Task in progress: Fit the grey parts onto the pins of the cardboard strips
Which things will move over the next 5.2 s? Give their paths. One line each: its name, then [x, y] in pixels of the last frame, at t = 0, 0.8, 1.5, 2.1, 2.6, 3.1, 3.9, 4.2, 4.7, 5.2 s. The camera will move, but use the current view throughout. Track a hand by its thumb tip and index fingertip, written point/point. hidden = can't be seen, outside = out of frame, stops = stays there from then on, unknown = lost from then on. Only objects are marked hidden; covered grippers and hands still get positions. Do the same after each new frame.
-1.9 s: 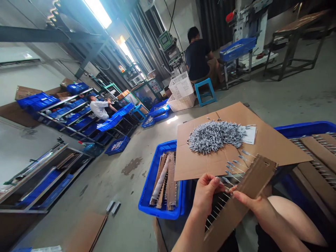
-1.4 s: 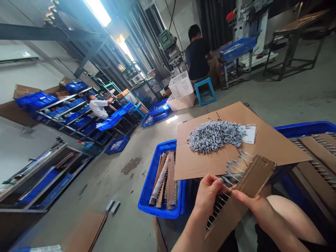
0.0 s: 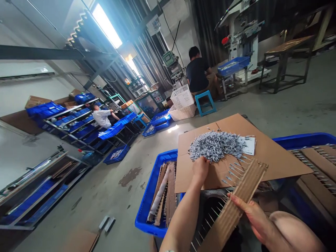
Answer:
cardboard strip with pins: [235, 207] [240, 208] [242, 208] [245, 210] [242, 209] [241, 206] [244, 204] [244, 203] [248, 202] [248, 203]
small grey part: hidden [221, 191] [228, 193] [231, 194] hidden hidden hidden hidden hidden hidden
small grey part: hidden hidden hidden hidden hidden hidden [211, 173] [211, 170] [222, 189] [227, 190]
left hand: [208, 162]/[208, 163] [217, 187]/[215, 189] [226, 188]/[223, 193] [231, 190]/[228, 195] [235, 218]/[229, 212] [208, 168]/[210, 168] [207, 174]/[210, 173] [212, 174]/[214, 173] [218, 185]/[216, 188] [224, 188]/[222, 193]
right hand: [232, 195]/[227, 197] [234, 197]/[230, 196] [235, 197]/[232, 197] [237, 198]/[235, 197] [236, 195]/[235, 194] [236, 196]/[232, 195] stops

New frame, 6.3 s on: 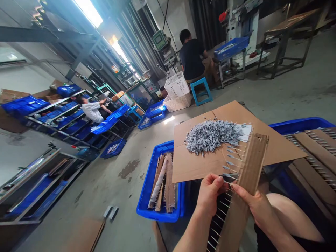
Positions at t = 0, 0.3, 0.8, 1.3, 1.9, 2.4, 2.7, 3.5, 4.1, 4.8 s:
cardboard strip with pins: [244, 192] [245, 192] [245, 192] [243, 192] [243, 193] [243, 195] [240, 198] [250, 206] [246, 203] [261, 212]
left hand: [222, 177]/[219, 183] [221, 177]/[219, 182] [221, 176]/[219, 182] [221, 177]/[219, 182] [224, 177]/[221, 183] [229, 177]/[225, 180] [227, 179]/[227, 182] [241, 231]/[234, 229] [214, 190]/[212, 191] [218, 167]/[217, 170]
right hand: [233, 184]/[231, 186] [233, 184]/[231, 185] [234, 183]/[233, 184] [232, 184]/[231, 186] [233, 184]/[230, 185] [234, 182]/[231, 183] [235, 180]/[234, 182] [244, 202]/[240, 205] [241, 205]/[236, 207] [255, 212]/[249, 212]

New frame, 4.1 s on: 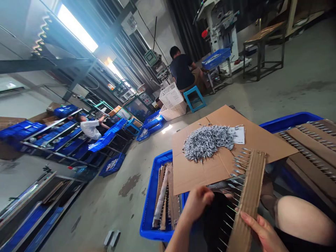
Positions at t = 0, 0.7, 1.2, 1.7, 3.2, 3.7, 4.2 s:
cardboard strip with pins: [248, 209] [265, 216] [264, 216] [265, 215] hidden hidden [265, 209]
small grey part: hidden [218, 182] [244, 193] [246, 192] hidden hidden hidden
left hand: [216, 198]/[214, 199] [216, 173]/[216, 176] [245, 190]/[240, 196] [245, 187]/[242, 195] unknown
right hand: [243, 211]/[239, 214] [258, 217]/[254, 218] [261, 203]/[259, 203] [258, 200]/[258, 201] unknown

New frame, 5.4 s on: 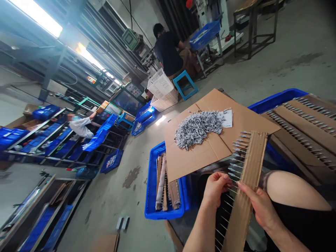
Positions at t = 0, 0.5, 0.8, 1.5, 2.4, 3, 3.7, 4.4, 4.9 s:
cardboard strip with pins: [246, 190] [246, 191] [247, 188] [248, 182] [245, 193] stops
left hand: [229, 175]/[227, 180] [230, 175]/[228, 181] [231, 176]/[227, 181] [201, 153]/[202, 153] [223, 179]/[223, 180] [231, 183]/[227, 182] stops

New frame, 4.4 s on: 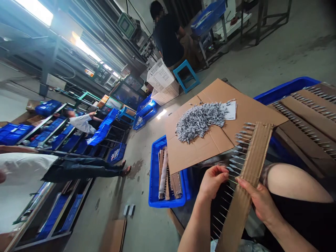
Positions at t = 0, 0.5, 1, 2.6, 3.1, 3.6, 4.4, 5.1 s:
cardboard strip with pins: [245, 186] [245, 186] [247, 187] hidden hidden [252, 176] [248, 186] [247, 185]
small grey part: [230, 169] [230, 169] [233, 176] hidden hidden hidden hidden hidden

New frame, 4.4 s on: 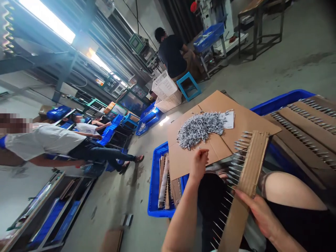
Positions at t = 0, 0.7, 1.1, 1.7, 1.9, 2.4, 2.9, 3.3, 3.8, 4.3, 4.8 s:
small grey part: hidden hidden hidden hidden hidden hidden [216, 174] [225, 181] [227, 185] [229, 187] [227, 185]
left hand: [207, 150]/[209, 151] [224, 176]/[221, 183] [224, 177]/[220, 183] [229, 180]/[226, 184] [225, 177]/[223, 181] [205, 148]/[206, 148] [215, 168]/[214, 167] [222, 178]/[220, 183] [224, 180]/[220, 185] [228, 182]/[224, 187] [224, 180]/[223, 186]
right hand: [235, 189]/[231, 188] [234, 189]/[233, 190] [234, 189]/[234, 189] [232, 188]/[233, 187] [232, 188]/[231, 187] [234, 193]/[231, 196] [232, 194]/[231, 195] [232, 193]/[233, 195] [232, 193]/[233, 194] [232, 193]/[233, 194] [231, 192]/[229, 192]

